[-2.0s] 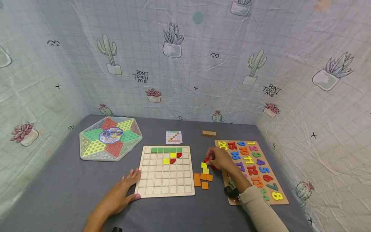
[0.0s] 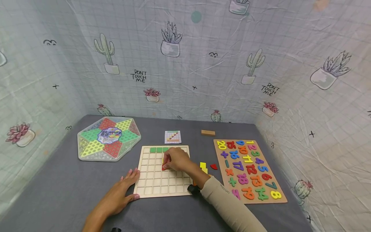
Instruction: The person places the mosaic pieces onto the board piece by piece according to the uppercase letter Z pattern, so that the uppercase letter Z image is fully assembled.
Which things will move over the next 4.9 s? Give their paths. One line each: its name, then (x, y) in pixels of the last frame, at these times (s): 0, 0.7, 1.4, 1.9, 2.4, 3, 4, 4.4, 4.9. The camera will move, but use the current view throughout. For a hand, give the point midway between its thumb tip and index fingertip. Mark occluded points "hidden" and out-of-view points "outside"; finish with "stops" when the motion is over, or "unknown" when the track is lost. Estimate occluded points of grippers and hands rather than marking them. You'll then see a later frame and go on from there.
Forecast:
yellow square tile: (203, 165) (203, 165) (203, 165) (203, 166) (191, 164) (169, 166) (158, 169) stops
right hand: (162, 167) (172, 166) (199, 165) (199, 166) (190, 163) (169, 165) (158, 167) stops

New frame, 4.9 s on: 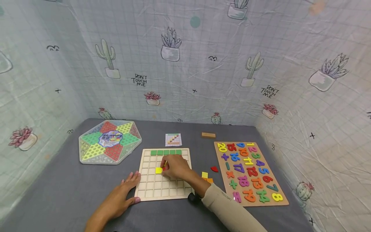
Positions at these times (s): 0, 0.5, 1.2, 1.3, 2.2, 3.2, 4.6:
red quarter-circle tile: (214, 169) (214, 169) (213, 170) (213, 170) (207, 168) (166, 176) (158, 177)
right hand: (160, 171) (175, 170) (209, 168) (210, 169) (205, 171) (164, 177) (158, 178)

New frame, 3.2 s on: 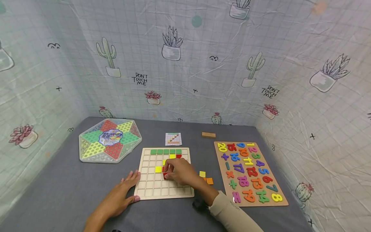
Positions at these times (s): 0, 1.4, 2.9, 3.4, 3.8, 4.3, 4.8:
red quarter-circle tile: (166, 175) (158, 176) stops
yellow square tile: (202, 174) (202, 174) (202, 174) (197, 173) (183, 173) (163, 174) (153, 176)
right hand: (163, 176) (158, 177) (199, 175) (194, 172) (182, 172) (163, 174) (154, 175)

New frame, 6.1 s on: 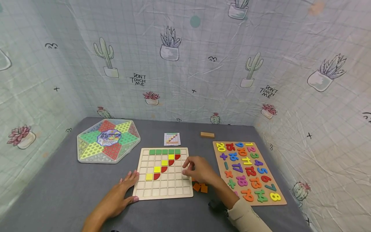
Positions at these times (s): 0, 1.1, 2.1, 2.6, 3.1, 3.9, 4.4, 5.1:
orange square tile: hidden (193, 176) (152, 185) (148, 184) stops
right hand: (181, 172) (189, 174) (153, 184) (147, 184) (151, 185) (188, 183) (193, 188) (188, 183)

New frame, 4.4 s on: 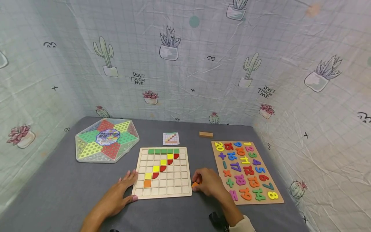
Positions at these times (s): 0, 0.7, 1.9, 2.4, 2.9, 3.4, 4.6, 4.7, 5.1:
orange square tile: (195, 186) (191, 181) (154, 183) stops
orange square tile: (202, 181) (202, 181) (202, 181) (202, 181) (204, 183) (206, 184) (204, 183) (200, 183) (183, 186)
right hand: (192, 187) (187, 182) (154, 183) (158, 188) (177, 185) (197, 187) (199, 183) (196, 183) (182, 185)

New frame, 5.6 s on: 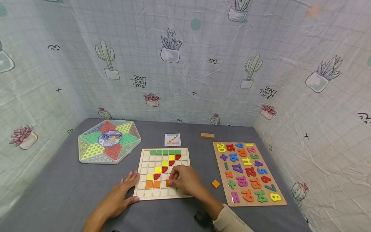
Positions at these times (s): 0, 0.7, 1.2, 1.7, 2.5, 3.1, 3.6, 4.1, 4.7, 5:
orange square tile: (205, 192) (205, 192) hidden hidden (202, 189) (182, 184) (178, 182) (172, 184) stops
right hand: (168, 183) (164, 185) (176, 184) (197, 189) (197, 191) (181, 184) (177, 180) (172, 183) (175, 184) (182, 183)

